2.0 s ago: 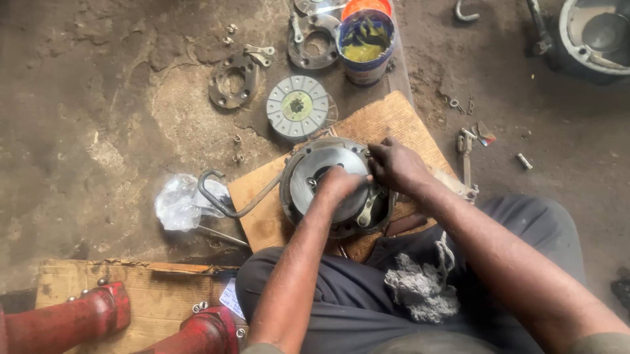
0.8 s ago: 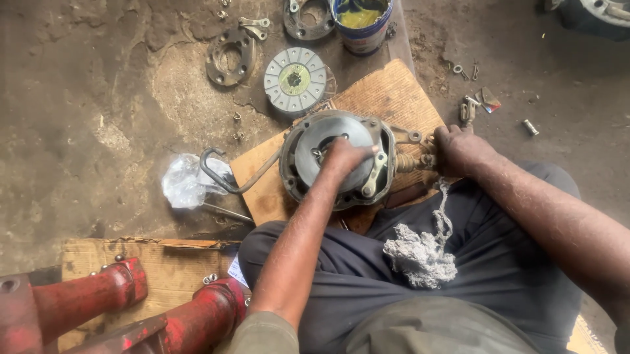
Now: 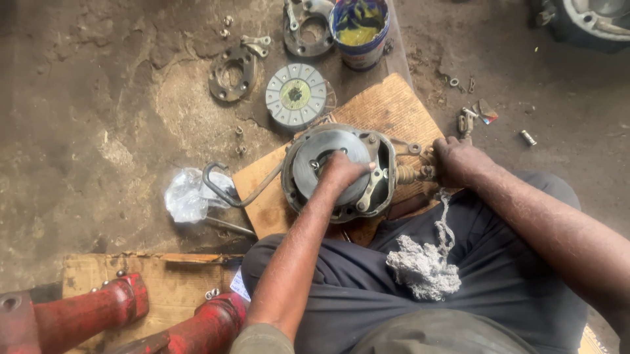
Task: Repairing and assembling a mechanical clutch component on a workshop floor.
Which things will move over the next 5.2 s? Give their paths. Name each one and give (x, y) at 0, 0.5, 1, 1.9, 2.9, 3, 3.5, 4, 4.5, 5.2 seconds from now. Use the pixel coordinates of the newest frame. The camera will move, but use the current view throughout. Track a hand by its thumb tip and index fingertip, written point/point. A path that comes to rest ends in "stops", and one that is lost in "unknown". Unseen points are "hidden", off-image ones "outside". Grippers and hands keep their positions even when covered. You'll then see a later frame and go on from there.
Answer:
left hand: (374, 167)/(347, 162) (370, 167)/(348, 166) (373, 167)/(350, 165) (330, 159)/(302, 117) (323, 154)/(310, 114) (319, 156)/(309, 113) (319, 156)/(311, 112) (316, 157)/(312, 113) (318, 158)/(310, 113) (313, 158)/(306, 111)
right hand: (442, 173)/(444, 149) (439, 177)/(442, 147) (427, 162)/(430, 118) (353, 197)/(321, 173) (329, 186)/(330, 177) (335, 189)/(331, 179) (326, 192)/(334, 183) (323, 194)/(333, 183) (335, 195)/(331, 183) (338, 191)/(334, 182)

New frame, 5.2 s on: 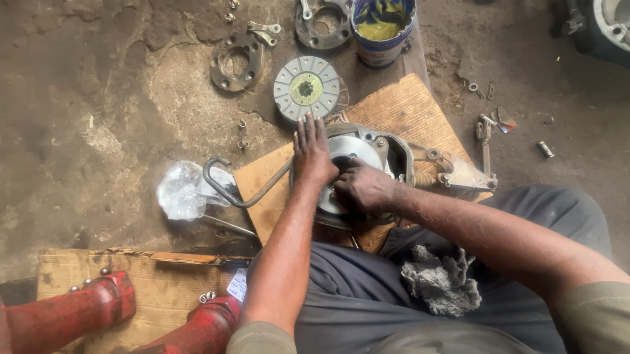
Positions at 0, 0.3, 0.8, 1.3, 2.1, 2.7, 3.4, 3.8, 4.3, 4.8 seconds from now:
round steel pressure plate: (345, 173) (346, 173) (343, 176) (345, 178) (356, 163) stops
metal lever linkage with rod: (467, 177) (467, 177) (467, 177) (467, 177) (486, 162) (479, 164) stops
left hand: (319, 163)/(315, 115) (324, 164)/(317, 116) (323, 166)/(315, 118) (310, 146)/(299, 122) (403, 180)/(390, 170) (403, 194)/(395, 186) (389, 183)/(381, 163) (401, 179)/(399, 151) (402, 175)/(406, 169) (400, 178)/(398, 150)
right hand: (346, 200)/(342, 190) (350, 201)/(343, 189) (343, 198)/(338, 189) (354, 195)/(345, 187) (465, 175)/(466, 146) (457, 179)/(447, 149) (459, 174)/(455, 158) (469, 183)/(458, 166) (464, 164)/(457, 156) (465, 172)/(459, 156)

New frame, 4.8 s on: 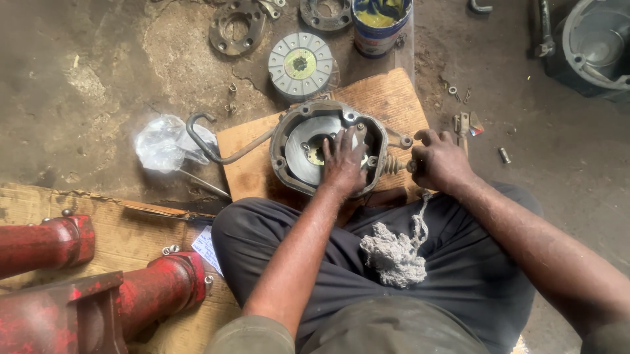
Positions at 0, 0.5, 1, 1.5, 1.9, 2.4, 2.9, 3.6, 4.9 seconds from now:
metal lever linkage with rod: (431, 167) (428, 166) (427, 166) (426, 165) (419, 171) (416, 165) (414, 160) stops
small steel pin: (504, 155) (504, 155) (504, 155) (504, 155) (504, 155) (504, 155) (504, 155) (504, 155) (539, 108)
left hand: (362, 173)/(364, 147) (357, 174)/(364, 145) (363, 175)/(364, 148) (362, 174)/(364, 151) (357, 170)/(360, 137) (360, 162)/(359, 147) (354, 162)/(360, 151) (347, 167)/(356, 157) (346, 160)/(355, 148)
right hand: (419, 174)/(416, 159) (413, 167)/(414, 157) (413, 167)/(412, 154) (414, 168)/(409, 152) (407, 169)/(403, 152) (408, 172)/(402, 146) (403, 175)/(397, 159) (512, 157)/(524, 144) (559, 118)/(555, 105)

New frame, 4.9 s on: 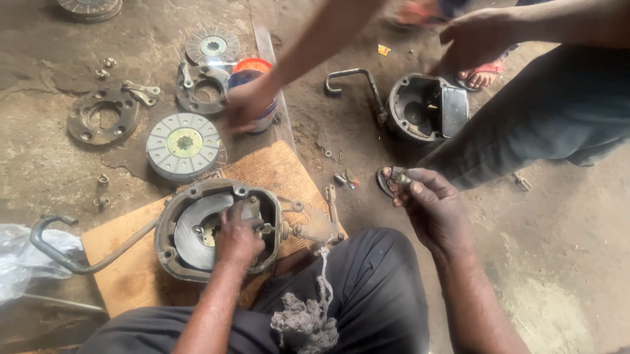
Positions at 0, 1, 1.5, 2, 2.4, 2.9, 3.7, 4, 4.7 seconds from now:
round steel pressure plate: (213, 231) (218, 232) (222, 229) (222, 230) (225, 227) (227, 227) (229, 211) (225, 216) (225, 215)
small steel pin: (402, 178) (335, 180) (275, 97) (270, 95) hidden hidden hidden (289, 104) (290, 176)
left hand: (252, 240)/(259, 226) (260, 242)/(264, 222) (262, 242)/(266, 228) (265, 242)/(268, 227) (266, 239)/(269, 227) (269, 236)/(266, 223) (270, 221)/(266, 209) (268, 222)/(268, 212) (269, 228)/(270, 211)
right hand: (417, 185)/(411, 175) (345, 174)/(337, 176) (278, 98)/(278, 94) (271, 96)/(281, 102) (276, 99)/(274, 97) (274, 105)/(265, 104) (288, 95)/(292, 107) (300, 108)/(289, 109) (305, 165)/(294, 172)

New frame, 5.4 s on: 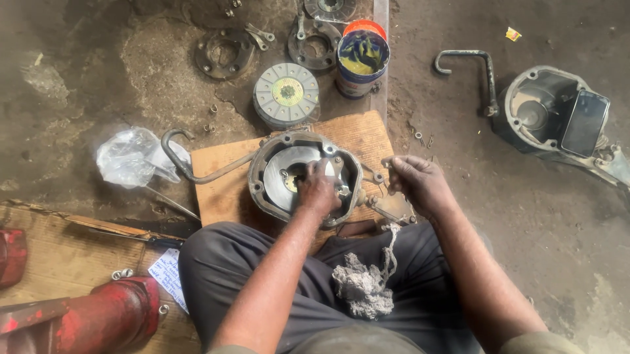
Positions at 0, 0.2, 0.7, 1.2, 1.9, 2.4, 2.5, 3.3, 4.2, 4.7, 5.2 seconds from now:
round steel pressure plate: (297, 178) (296, 176) (299, 173) (295, 167) (293, 162) (292, 156) (294, 157) (298, 157) stops
small steel pin: (388, 162) (390, 154) (404, 71) hidden hidden hidden hidden hidden hidden hidden hidden
blue tub of yellow grease: (361, 62) (361, 62) (361, 62) (358, 54) (360, 57) (368, 84) (375, 90) (406, 126) stops
right hand: (396, 165)/(387, 162) (400, 159)/(388, 155) (409, 73)/(406, 68) (397, 58)/(392, 55) (384, 38)/(385, 35) (393, 92)/(393, 97) (401, 103)/(401, 106) (403, 132)/(403, 130) (416, 154)/(421, 153) (427, 164)/(435, 163) (395, 125)/(407, 124)

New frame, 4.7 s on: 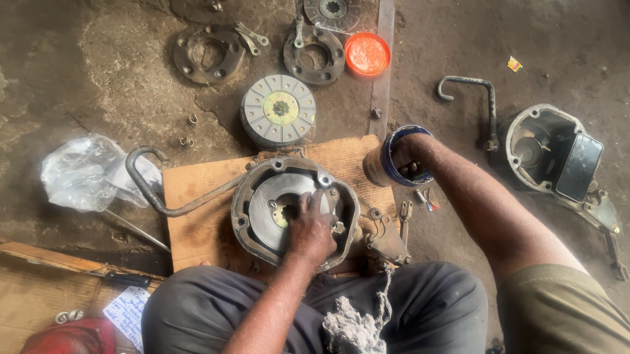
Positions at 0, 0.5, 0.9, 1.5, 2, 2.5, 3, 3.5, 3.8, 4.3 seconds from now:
round steel pressure plate: (285, 210) (287, 208) (285, 213) (292, 230) (279, 244) stops
small steel pin: hidden hidden (415, 156) (450, 180) (426, 202) (436, 207) (386, 172) (371, 174) (369, 172) (365, 167)
blue tub of yellow grease: (403, 157) (403, 157) (403, 157) (403, 157) (403, 157) (403, 157) (384, 177) (374, 172) (397, 169) (397, 168)
left hand: (327, 235)/(333, 224) (326, 235)/(333, 224) (325, 238)/(332, 224) (325, 249)/(331, 235) (415, 205)/(406, 203) (427, 198)/(423, 203) (376, 169)/(375, 171) (364, 170)/(365, 174) (368, 161)/(370, 163) (355, 160)/(353, 164)
right hand: (418, 202)/(426, 201) (389, 160)/(402, 161) (413, 153)/(419, 158) (461, 181)/(450, 174) (432, 209)/(429, 193) (437, 211)/(439, 202) (403, 217)/(405, 188) (404, 207)/(403, 198) (422, 186)/(416, 191) (400, 194)/(413, 178)

